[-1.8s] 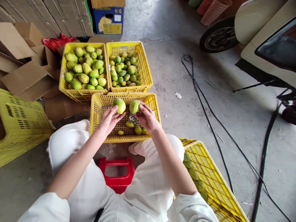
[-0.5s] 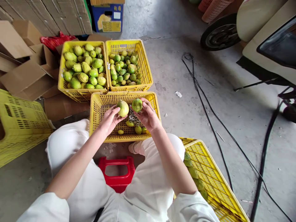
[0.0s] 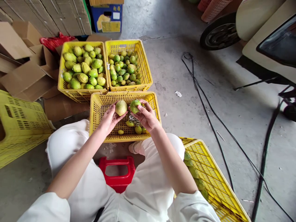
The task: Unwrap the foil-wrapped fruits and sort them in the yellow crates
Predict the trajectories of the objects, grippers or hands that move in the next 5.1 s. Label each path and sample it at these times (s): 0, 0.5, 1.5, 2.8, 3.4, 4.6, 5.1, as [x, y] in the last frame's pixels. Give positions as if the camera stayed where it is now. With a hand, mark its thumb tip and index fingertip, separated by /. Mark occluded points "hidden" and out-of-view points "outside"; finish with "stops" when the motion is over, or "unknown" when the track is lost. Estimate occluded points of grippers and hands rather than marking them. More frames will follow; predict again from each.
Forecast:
left hand: [118, 103]/[118, 103] [124, 109]/[120, 107] [123, 109]/[119, 106] [117, 106]/[118, 105] [119, 106]/[119, 106] [114, 104]/[113, 102] [112, 102]/[113, 103]
right hand: [138, 106]/[140, 103] [130, 111]/[133, 104] [132, 108]/[136, 105] [137, 105]/[136, 104] [139, 101]/[136, 103] [138, 106]/[140, 103] [140, 104]/[140, 101]

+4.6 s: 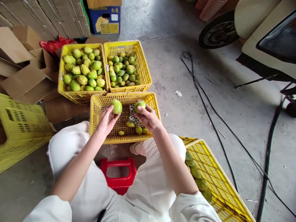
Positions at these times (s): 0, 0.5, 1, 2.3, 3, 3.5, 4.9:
left hand: [114, 105]/[112, 104] [112, 104]/[112, 105] [113, 107]/[113, 103] [110, 105]/[111, 104] [108, 102]/[111, 104] [110, 103]/[110, 102] [114, 104]/[114, 104]
right hand: [138, 107]/[140, 104] [140, 105]/[140, 102] [142, 103]/[140, 103] [141, 103]/[140, 103] [143, 101]/[143, 103] [143, 102]/[144, 103] [145, 100]/[144, 102]

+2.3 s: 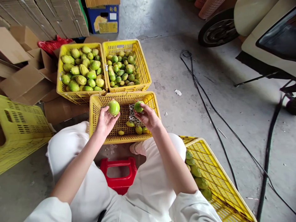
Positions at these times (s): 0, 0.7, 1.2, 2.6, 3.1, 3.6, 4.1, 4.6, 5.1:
right hand: [140, 102]/[139, 103] [142, 101]/[142, 103] [142, 102]/[143, 103] [144, 100]/[144, 102] [141, 102]/[142, 101] [140, 103]/[143, 101] [141, 105]/[143, 101] [145, 98]/[143, 103] [145, 100]/[143, 100]

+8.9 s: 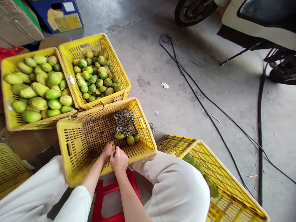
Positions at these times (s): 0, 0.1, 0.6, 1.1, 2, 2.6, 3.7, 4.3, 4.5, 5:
small yellow-green lemon: [113, 147] [113, 145] [114, 147] [114, 149] [111, 145] [104, 163] [110, 164] [107, 163] [110, 158] [114, 151]
large oblong yellow lemon: [120, 136] [120, 136] [120, 136] [121, 135] [82, 153] [77, 152] [81, 157] [72, 150] [66, 152] [64, 147]
left hand: [117, 149]/[116, 146] [117, 146]/[114, 144] [114, 141]/[112, 144] [125, 138]/[119, 132] [81, 155]/[77, 153] [66, 167]/[68, 157] [68, 176]/[73, 159] [56, 163]/[64, 152] [49, 164]/[57, 153] [48, 159]/[50, 150]
right hand: [115, 151]/[115, 151] [115, 151]/[115, 150] [112, 152]/[115, 143] [113, 153]/[115, 144] [109, 151]/[110, 142] [101, 179]/[107, 144] [110, 174]/[118, 150] [109, 177]/[121, 150] [113, 168]/[120, 146] [117, 157]/[118, 139]

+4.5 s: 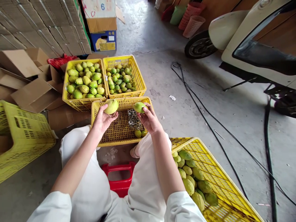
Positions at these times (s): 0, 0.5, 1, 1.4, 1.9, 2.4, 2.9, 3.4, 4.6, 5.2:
small yellow-green lemon: [140, 107] [141, 106] [143, 106] [141, 107] [138, 109] [136, 109] [139, 106] [140, 107] hidden [122, 112]
large oblong yellow lemon: [111, 107] [110, 105] [112, 103] [112, 105] [109, 104] [109, 102] [107, 101] [107, 101] [93, 108] [99, 110]
left hand: [109, 104]/[109, 103] [107, 103]/[105, 102] [108, 102]/[108, 101] [109, 104]/[108, 101] [106, 103]/[106, 102] [104, 103]/[106, 101] [103, 102]/[102, 100] [103, 101]/[104, 100] [88, 110]/[90, 108] [96, 108]/[99, 109]
right hand: [143, 108]/[144, 106] [144, 106]/[143, 104] [144, 107]/[148, 105] [141, 108]/[145, 105] [140, 107]/[138, 105] [139, 109]/[139, 105] [141, 106]/[141, 104] [141, 107]/[142, 105] [118, 128]/[118, 127] [123, 110]/[121, 110]

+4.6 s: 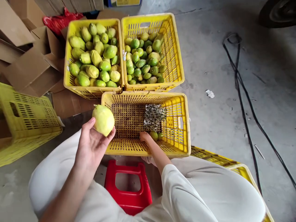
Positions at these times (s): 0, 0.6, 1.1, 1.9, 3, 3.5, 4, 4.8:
small yellow-green lemon: hidden [149, 125] [177, 163] [165, 148] [166, 147] [168, 144] [170, 146] [172, 139]
large oblong yellow lemon: [103, 120] [114, 124] [125, 148] [128, 146] [127, 142] [128, 139] [130, 142] [125, 136]
left hand: [95, 118]/[97, 114] [107, 120]/[112, 120] [124, 146]/[121, 144] [130, 147]/[125, 137] [127, 144]/[122, 136] [127, 142]/[121, 132] [129, 142]/[123, 129] [125, 137]/[117, 126]
right hand: [131, 129]/[131, 126] [152, 126]/[147, 119] [184, 167]/[176, 158] [173, 152]/[167, 137] [171, 152]/[165, 139] [175, 148]/[174, 141] [178, 152]/[176, 140] [182, 140]/[178, 134]

